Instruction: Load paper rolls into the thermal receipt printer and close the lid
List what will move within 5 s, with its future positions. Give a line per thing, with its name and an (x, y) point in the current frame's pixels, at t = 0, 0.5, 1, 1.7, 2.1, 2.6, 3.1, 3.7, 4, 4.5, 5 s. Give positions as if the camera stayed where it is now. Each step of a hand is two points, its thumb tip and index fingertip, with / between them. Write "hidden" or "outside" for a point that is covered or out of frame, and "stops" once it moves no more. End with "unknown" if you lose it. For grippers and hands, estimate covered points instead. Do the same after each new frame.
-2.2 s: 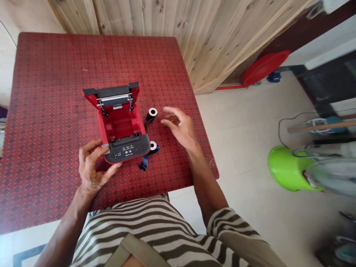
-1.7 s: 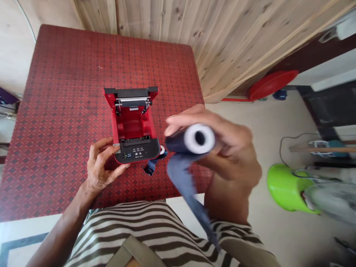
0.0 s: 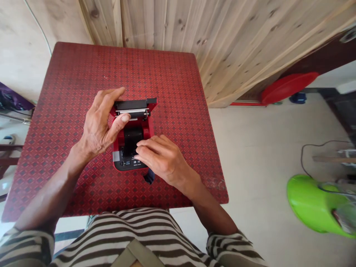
black paper roll with white ends: (133, 135) hidden hidden hidden hidden hidden hidden (130, 135) (128, 135) (168, 127) (159, 126)
left hand: (128, 117)/(123, 88) (135, 179)/(136, 142) (136, 173)/(134, 142) (127, 168)/(112, 146) (126, 167)/(116, 152) (127, 167)/(116, 152) (126, 167)/(114, 152) stops
right hand: (137, 153)/(137, 155) (138, 160)/(136, 158) (162, 137)/(159, 130) (163, 129)/(159, 128) (168, 159)/(160, 149) (157, 158)/(152, 154) (170, 164)/(169, 147) (133, 133)/(131, 137) (130, 131)/(128, 133) (160, 135)/(164, 121) (154, 131)/(158, 123)

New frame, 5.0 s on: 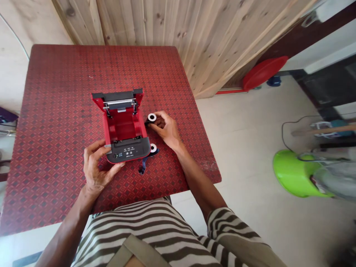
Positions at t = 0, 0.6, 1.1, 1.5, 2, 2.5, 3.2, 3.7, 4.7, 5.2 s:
red and black thermal printer with hinged lid: (123, 130) (124, 129) (126, 131) (129, 130) (128, 130) (124, 130) (125, 133) (126, 135) (128, 135) (128, 136)
black paper roll with white ends: (152, 149) (155, 149) (125, 136) (124, 131) (122, 132) (123, 132) hidden hidden hidden hidden
left hand: (123, 160)/(109, 148) (124, 161)/(109, 147) (125, 163)/(110, 148) (125, 162)/(110, 148) (124, 163)/(110, 148) (106, 126)/(99, 102) (119, 156)/(121, 130) (130, 166)/(125, 135) (120, 162)/(109, 149) (121, 162)/(109, 149)
right hand: (147, 126)/(149, 118) (152, 152)/(149, 149) (132, 134)/(125, 134) (127, 124)/(125, 130) (121, 144)/(121, 144) (126, 143)/(122, 144) (131, 151)/(125, 151) (130, 151)/(124, 151) (160, 136)/(160, 141) (160, 137)/(161, 142)

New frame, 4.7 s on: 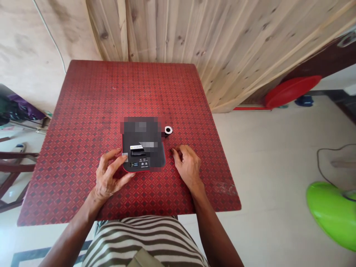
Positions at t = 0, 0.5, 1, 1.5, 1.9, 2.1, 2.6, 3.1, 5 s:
black paper roll with white ends: (167, 131) (167, 131) (167, 131) (167, 131) (167, 131) (167, 131) (167, 131) (167, 131) (141, 139)
black paper roll with white ends: hidden hidden (141, 142) (138, 141) (138, 138) (157, 138) (170, 158) stops
left hand: (133, 170)/(126, 157) (134, 171)/(126, 157) (133, 171)/(125, 156) (134, 170)/(124, 153) (134, 171)/(126, 153) (135, 171)/(125, 153) (135, 171)/(127, 153) (135, 171)/(126, 153) (124, 135)/(109, 98)
right hand: (174, 149)/(173, 154) (174, 150)/(174, 155) (175, 150)/(174, 149) (139, 135)/(136, 136) (138, 137)/(135, 137) (153, 145)/(151, 137) (168, 163)/(167, 156) (170, 138)/(171, 126) (143, 154)/(141, 159)

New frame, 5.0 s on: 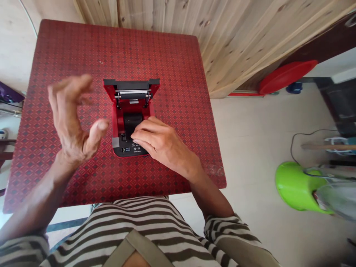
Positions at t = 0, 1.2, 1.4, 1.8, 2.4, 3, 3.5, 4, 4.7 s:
black paper roll with white ends: (133, 122) hidden hidden hidden hidden (134, 125) (130, 124) (172, 105) (164, 113)
left hand: (109, 115)/(88, 66) (135, 160)/(135, 129) (135, 161)/(131, 129) (128, 156)/(117, 139) stops
right hand: (135, 138)/(132, 143) (139, 145)/(133, 138) (159, 130)/(157, 120) (163, 121)/(160, 122) (164, 121)/(160, 123) (166, 120)/(162, 120) (130, 115)/(127, 120) (162, 114)/(165, 102) (170, 129)/(172, 122)

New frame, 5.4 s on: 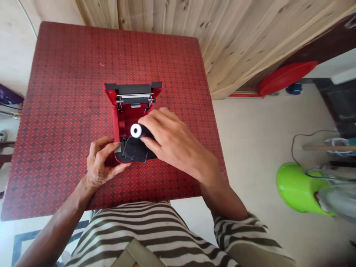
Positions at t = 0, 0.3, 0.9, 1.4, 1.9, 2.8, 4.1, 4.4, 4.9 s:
black paper roll with white ends: (140, 131) (131, 125) (134, 127) stops
left hand: (130, 161)/(117, 143) (130, 161)/(118, 143) (129, 161)/(117, 143) (119, 151)/(109, 123) (117, 122)/(108, 97) (111, 128)/(106, 113) (123, 137)/(118, 122) (128, 134)/(128, 128) (130, 142)/(129, 132)
right hand: (147, 134)/(139, 133) (133, 122)/(130, 129) (133, 144)/(133, 144) (134, 142)/(130, 142) (140, 135)/(133, 141) (143, 133)/(146, 144) (136, 131)/(132, 136) (137, 127)/(134, 133) (139, 136)/(136, 141)

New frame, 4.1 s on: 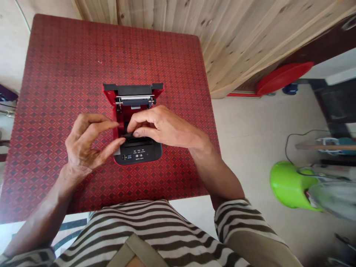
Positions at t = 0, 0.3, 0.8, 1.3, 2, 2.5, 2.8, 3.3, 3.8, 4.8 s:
left hand: (123, 140)/(118, 124) (128, 137)/(128, 131) (130, 145)/(129, 135) (129, 139)/(130, 104) (135, 166)/(134, 136) (127, 163)/(117, 147) stops
right hand: (136, 133)/(132, 139) (137, 130)/(134, 136) (139, 138)/(136, 143) (143, 150)/(137, 151) (141, 152)/(139, 146) (178, 138)/(173, 146) (174, 138)/(173, 147) (174, 138)/(171, 145) (177, 136)/(174, 144) (134, 128)/(129, 125)

